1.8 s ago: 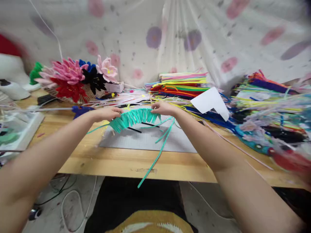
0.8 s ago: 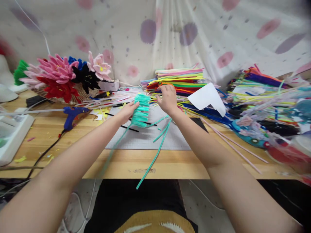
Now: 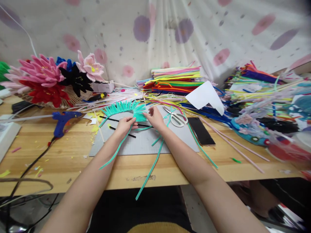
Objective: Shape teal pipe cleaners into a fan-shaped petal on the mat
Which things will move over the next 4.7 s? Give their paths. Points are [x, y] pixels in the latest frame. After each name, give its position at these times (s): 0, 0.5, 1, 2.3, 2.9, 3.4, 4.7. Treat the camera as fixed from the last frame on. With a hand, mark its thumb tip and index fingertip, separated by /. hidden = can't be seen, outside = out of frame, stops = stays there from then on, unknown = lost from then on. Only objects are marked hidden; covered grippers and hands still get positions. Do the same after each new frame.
teal pipe cleaner fan petal: [126, 107] [125, 106] [126, 106] [123, 106] [120, 108] [121, 108] [126, 108]
single teal pipe cleaner: [148, 127] [148, 127] [148, 127] [148, 127] [148, 127] [163, 127] [160, 127]
left hand: [138, 118]/[136, 119] [134, 118]/[132, 114] [133, 117]/[131, 113] [131, 117]/[129, 113] [128, 116]/[125, 112] [130, 117]/[128, 113] [138, 121]/[138, 121]
right hand: [144, 113]/[147, 110] [143, 115]/[141, 116] [121, 140]/[117, 142] [172, 100]/[172, 100] [153, 117]/[152, 115] [146, 117]/[144, 117] [138, 120]/[138, 122]

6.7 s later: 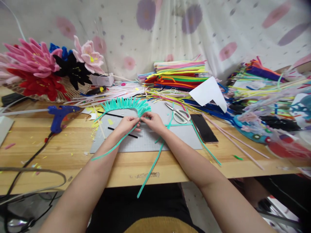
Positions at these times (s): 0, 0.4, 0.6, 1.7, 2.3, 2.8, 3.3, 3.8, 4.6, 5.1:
single teal pipe cleaner: [169, 125] [169, 125] [169, 125] [169, 128] [169, 128] [169, 127] [168, 133] [169, 133] [163, 142] [161, 146]
white-handled scissors: [178, 114] [178, 114] [178, 114] [178, 114] [178, 114] [178, 114] [177, 114] [166, 114] [141, 115] [139, 116]
left hand: [144, 118]/[141, 122] [140, 118]/[140, 120] [138, 118]/[137, 118] [141, 121]/[140, 123] [142, 119]/[141, 119] [139, 118]/[140, 118] [138, 115]/[137, 115] [137, 115]/[135, 114] [132, 114]/[119, 108] [133, 115]/[120, 107]
right hand: [141, 118]/[140, 119] [141, 117]/[141, 118] [139, 117]/[138, 119] [142, 116]/[145, 118] [145, 114]/[145, 116] [139, 116]/[142, 121] [179, 115]/[178, 112] unknown

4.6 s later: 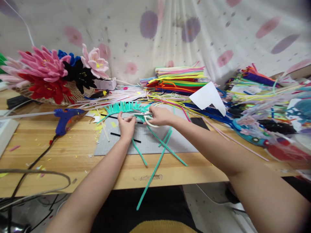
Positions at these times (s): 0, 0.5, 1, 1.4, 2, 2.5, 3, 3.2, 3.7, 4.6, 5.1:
single teal pipe cleaner: [165, 145] [163, 148] [163, 148] [162, 148] [163, 149] [168, 152] [168, 152] [168, 153] [175, 120] [176, 123] [166, 142]
white-handled scissors: [145, 118] [143, 119] [139, 119] [139, 119] [167, 103] [178, 114] [182, 116] stops
left hand: [135, 117]/[123, 111] [136, 118]/[123, 110] [135, 118]/[121, 110] [135, 118]/[121, 109] [136, 118]/[131, 114] [140, 120]/[139, 121] [141, 119]/[140, 120] [142, 119]/[142, 118] [147, 118]/[142, 117] [145, 120]/[142, 119] [143, 118]/[139, 118]
right hand: [145, 123]/[150, 114] [144, 125]/[148, 114] [140, 125]/[145, 115] [144, 124]/[144, 116] [165, 109]/[169, 103] [180, 115]/[180, 115] [145, 121]/[148, 120] [142, 122]/[146, 116] [146, 120]/[146, 110] [152, 115]/[151, 116] [150, 119]/[153, 121]

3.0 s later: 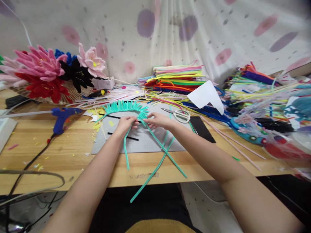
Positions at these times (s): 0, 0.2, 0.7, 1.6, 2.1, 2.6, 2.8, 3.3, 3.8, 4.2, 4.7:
single teal pipe cleaner: [165, 151] [165, 151] [172, 118] [173, 122] [163, 141] [123, 131] [122, 128] [120, 118] [128, 124] [164, 141] [166, 143]
left hand: [138, 118]/[137, 119] [139, 118]/[139, 117] [144, 117]/[139, 116] [142, 118]/[139, 118] [140, 117]/[136, 117] [143, 118]/[138, 115] [144, 121]/[140, 114] [142, 117]/[138, 118] [146, 125]/[143, 113] [142, 117]/[142, 119] [142, 118]/[141, 119]
right hand: [142, 120]/[146, 119] [139, 121]/[144, 115] [143, 119]/[143, 109] [149, 114]/[148, 114] [148, 118]/[150, 120] [147, 117]/[147, 116] unknown

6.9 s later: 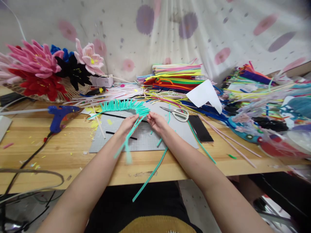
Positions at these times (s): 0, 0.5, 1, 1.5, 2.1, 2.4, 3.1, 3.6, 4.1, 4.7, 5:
single teal pipe cleaner: [127, 138] [126, 142] [122, 109] [118, 108] [119, 110] [118, 110] [121, 103] [118, 99] [111, 95] hidden hidden
left hand: [140, 115]/[141, 116] [141, 113]/[141, 113] [124, 105]/[137, 115] [140, 117]/[142, 116] [138, 115]/[137, 116] [139, 115]/[137, 115] [139, 118]/[136, 121] [135, 117]/[131, 120] [133, 110]/[130, 113] [126, 108]/[126, 112] [128, 110]/[127, 111]
right hand: [149, 113]/[150, 113] [147, 114]/[148, 113] [148, 117]/[151, 116] [148, 115]/[151, 116] [148, 115]/[152, 114] [142, 119]/[149, 112] [142, 113]/[140, 110] [134, 119]/[132, 115] [133, 112]/[131, 105] [129, 109]/[126, 103] [128, 108]/[127, 101]

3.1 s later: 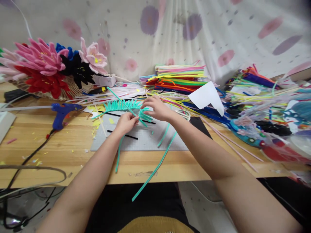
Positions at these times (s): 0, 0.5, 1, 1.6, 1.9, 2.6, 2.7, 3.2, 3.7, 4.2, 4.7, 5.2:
teal pipe cleaner fan petal: [129, 106] [125, 106] [124, 105] [123, 104] [124, 104] [131, 99] [133, 98] [133, 100] [127, 104] stops
single teal pipe cleaner: [123, 102] [121, 98] [113, 94] hidden hidden [127, 127] [127, 127] [140, 126] [151, 119] [140, 131] [143, 134] [154, 116]
left hand: [140, 118]/[137, 120] [136, 117]/[133, 120] [134, 110]/[132, 112] [128, 108]/[128, 111] [130, 110]/[129, 111] [130, 103]/[129, 104] [131, 102]/[130, 103] [131, 104]/[131, 105] [131, 110]/[129, 113] [135, 113]/[134, 117] [132, 119]/[132, 118] [133, 113]/[134, 112]
right hand: [144, 113]/[142, 110] [135, 119]/[134, 115] [135, 112]/[133, 104] [131, 109]/[128, 102] [130, 108]/[129, 100] [131, 111]/[133, 112] [127, 115]/[130, 117] [131, 114]/[134, 117] [138, 111]/[139, 116] [135, 116]/[134, 112] [135, 118]/[133, 112] [136, 113]/[135, 105]

